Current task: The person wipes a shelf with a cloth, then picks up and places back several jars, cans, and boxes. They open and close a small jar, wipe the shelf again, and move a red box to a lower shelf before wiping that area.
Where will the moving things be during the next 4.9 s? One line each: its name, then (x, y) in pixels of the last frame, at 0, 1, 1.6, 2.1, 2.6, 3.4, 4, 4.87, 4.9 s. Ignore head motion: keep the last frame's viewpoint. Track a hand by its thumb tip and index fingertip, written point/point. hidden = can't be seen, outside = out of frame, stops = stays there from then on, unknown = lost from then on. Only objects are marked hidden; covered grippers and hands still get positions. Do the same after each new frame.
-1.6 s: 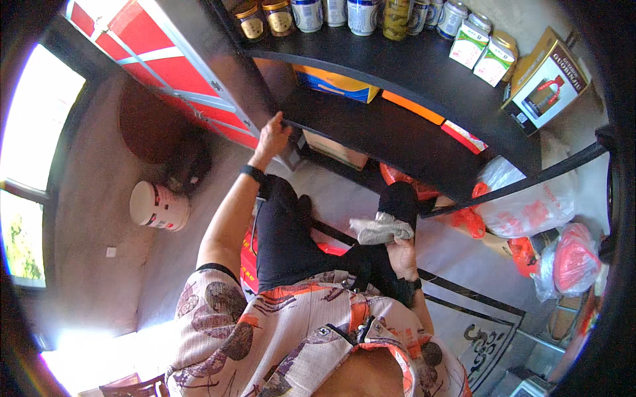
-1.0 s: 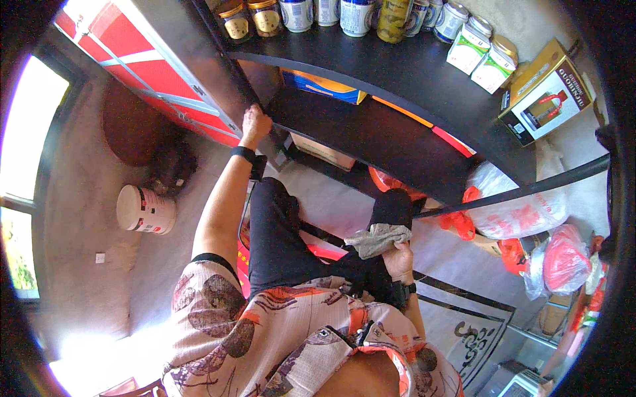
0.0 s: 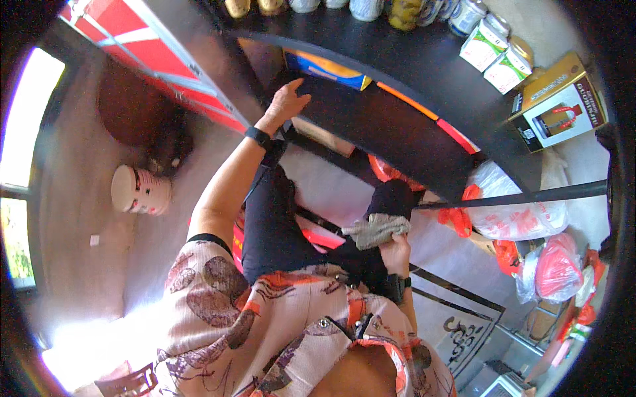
grey-brown cleaning cloth: (377, 230) (313, 233) (311, 209) (312, 192) (235, 134) (206, 57) hidden outside outside
left hand: (308, 99)/(299, 81) (308, 229)/(312, 218) (290, 191)/(293, 185) (311, 210)/(316, 186) (237, 124)/(236, 112) (214, 75)/(220, 52) unknown
right hand: (394, 236)/(392, 219) (318, 226)/(321, 213) (332, 220)/(326, 213) (322, 215)/(318, 210) (372, 199)/(361, 195) (377, 198)/(366, 195) (369, 192)/(359, 190) (373, 196)/(364, 193) (373, 196)/(364, 193)

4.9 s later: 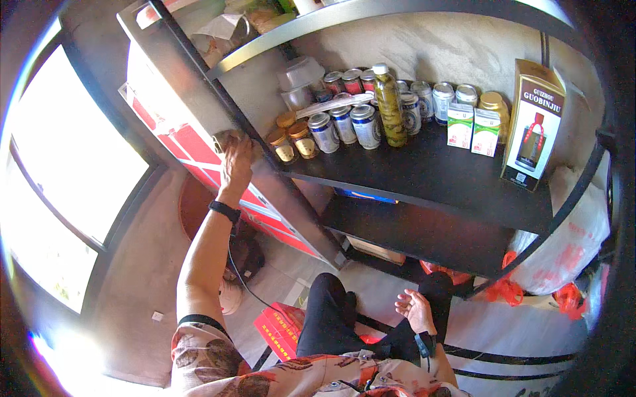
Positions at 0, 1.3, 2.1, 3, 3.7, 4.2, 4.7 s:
grey-brown cleaning cloth: (230, 141) (241, 120) (273, 168) (304, 220) (263, 333) (306, 354) (300, 333)
left hand: (245, 156)/(249, 138) (238, 133)/(246, 115) (276, 178)/(278, 163) (303, 230)/(302, 221) (258, 330)/(260, 329) (305, 349)/(300, 349) (308, 337)/(305, 331)
right hand: (415, 292)/(407, 291) (411, 290)/(403, 290) (414, 290)/(406, 290) (415, 294)/(409, 293) (421, 287)/(416, 286) (426, 285)/(422, 283) (420, 290)/(418, 288)

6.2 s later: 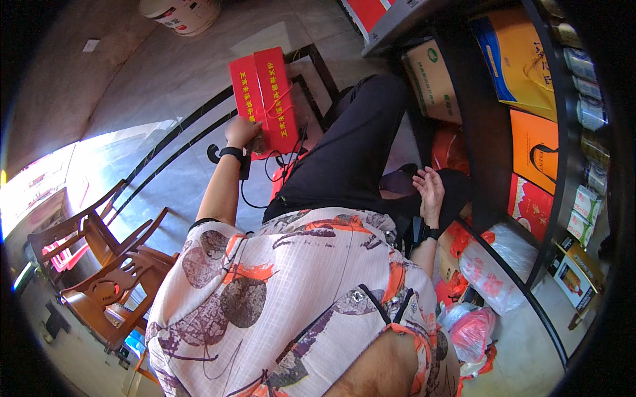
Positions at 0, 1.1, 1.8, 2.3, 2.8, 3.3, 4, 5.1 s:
grey-brown cleaning cloth: (254, 143) (252, 142) (257, 152) (255, 144) (256, 139) (250, 126) (279, 128) (266, 133)
left hand: (259, 124)/(251, 124) (263, 127)/(261, 127) (245, 138)/(249, 139) (247, 127)/(253, 123) (247, 116)/(251, 118) (238, 112)/(234, 104) (283, 114)/(285, 106) (260, 111)/(254, 108)

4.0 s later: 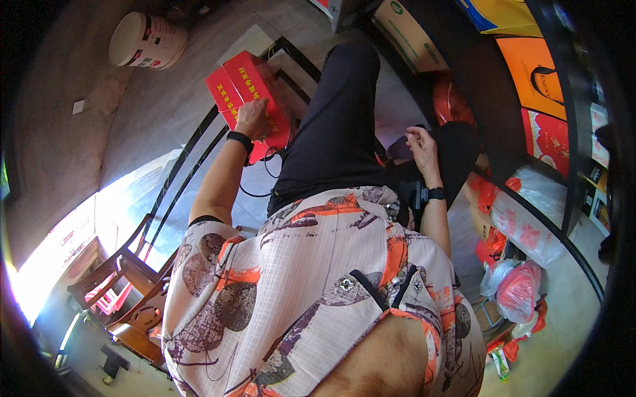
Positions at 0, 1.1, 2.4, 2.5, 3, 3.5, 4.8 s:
grey-brown cleaning cloth: (265, 127) (256, 136) (237, 116) (231, 113) (176, 69) (171, 6) (534, 113)
red rice noodle gift box with yellow lettering: (248, 103) (248, 103) (246, 101) (244, 97) (208, 58) (233, 21) (475, 93)
left hand: (265, 114)/(264, 105) (244, 117)/(238, 116) (221, 96)/(216, 91) (210, 90)/(203, 83) (146, 45)/(140, 38) outside unknown
right hand: (408, 134)/(408, 129) (400, 136)/(400, 131) (400, 133)/(400, 128) (399, 132)/(400, 127) (400, 123)/(399, 117) (398, 94)/(392, 72) (450, 140)/(438, 114)

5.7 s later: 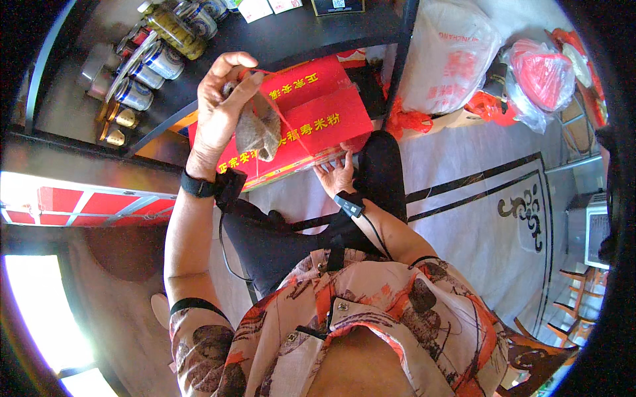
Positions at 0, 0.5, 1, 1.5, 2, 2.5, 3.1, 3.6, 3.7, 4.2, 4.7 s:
grey-brown cleaning cloth: (256, 127) (225, 145) (192, 245) (215, 154) (213, 149) (304, 86) (177, 199) (291, 95) (292, 94) (221, 130) (222, 117)
red rice noodle gift box with yellow lettering: (283, 124) (278, 123) (279, 125) (279, 124) (273, 122) (264, 132) (266, 129) (258, 134) (257, 134) (261, 130) (265, 126)
left hand: (260, 79)/(256, 66) (193, 154)/(172, 128) (166, 217)/(168, 215) (208, 155)/(192, 136) (217, 145)/(209, 128) (347, 112)/(345, 87) (168, 193)/(160, 182) (331, 113)/(321, 80) (327, 106)/(321, 74) (229, 129)/(229, 105) (234, 139)/(231, 107)
right hand: (350, 150)/(334, 150) (343, 148)/(334, 149) (338, 149)/(330, 151) (337, 152)/(331, 153) (359, 111)/(367, 92) (358, 100)/(349, 85) (352, 98)/(345, 83) (353, 107)/(349, 86) (351, 108)/(345, 80) (348, 104)/(335, 74) (344, 107)/(335, 77)

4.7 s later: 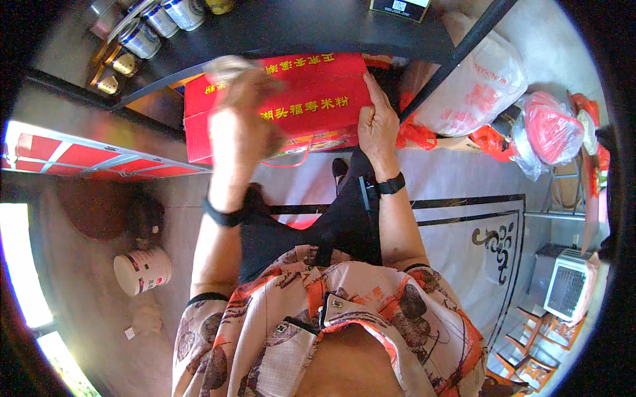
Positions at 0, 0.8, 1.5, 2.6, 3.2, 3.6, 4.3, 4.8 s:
grey-brown cleaning cloth: (243, 84) (176, 139) (269, 163) (268, 147) (308, 145) (223, 148) (217, 145) (208, 139)
left hand: (250, 110)/(258, 76) (191, 158)/(189, 134) (261, 158)/(261, 150) (272, 142)/(270, 133) (321, 154)/(331, 146) (216, 138)/(209, 134) (200, 120)/(209, 110) (203, 105)/(210, 95)
right hand: (369, 107)/(370, 75) (374, 96)/(371, 69) (356, 76)/(362, 58) (346, 74)/(355, 57) (347, 76)/(355, 56) (346, 77)/(355, 57) (359, 77)/(367, 57) (363, 77)/(370, 56)

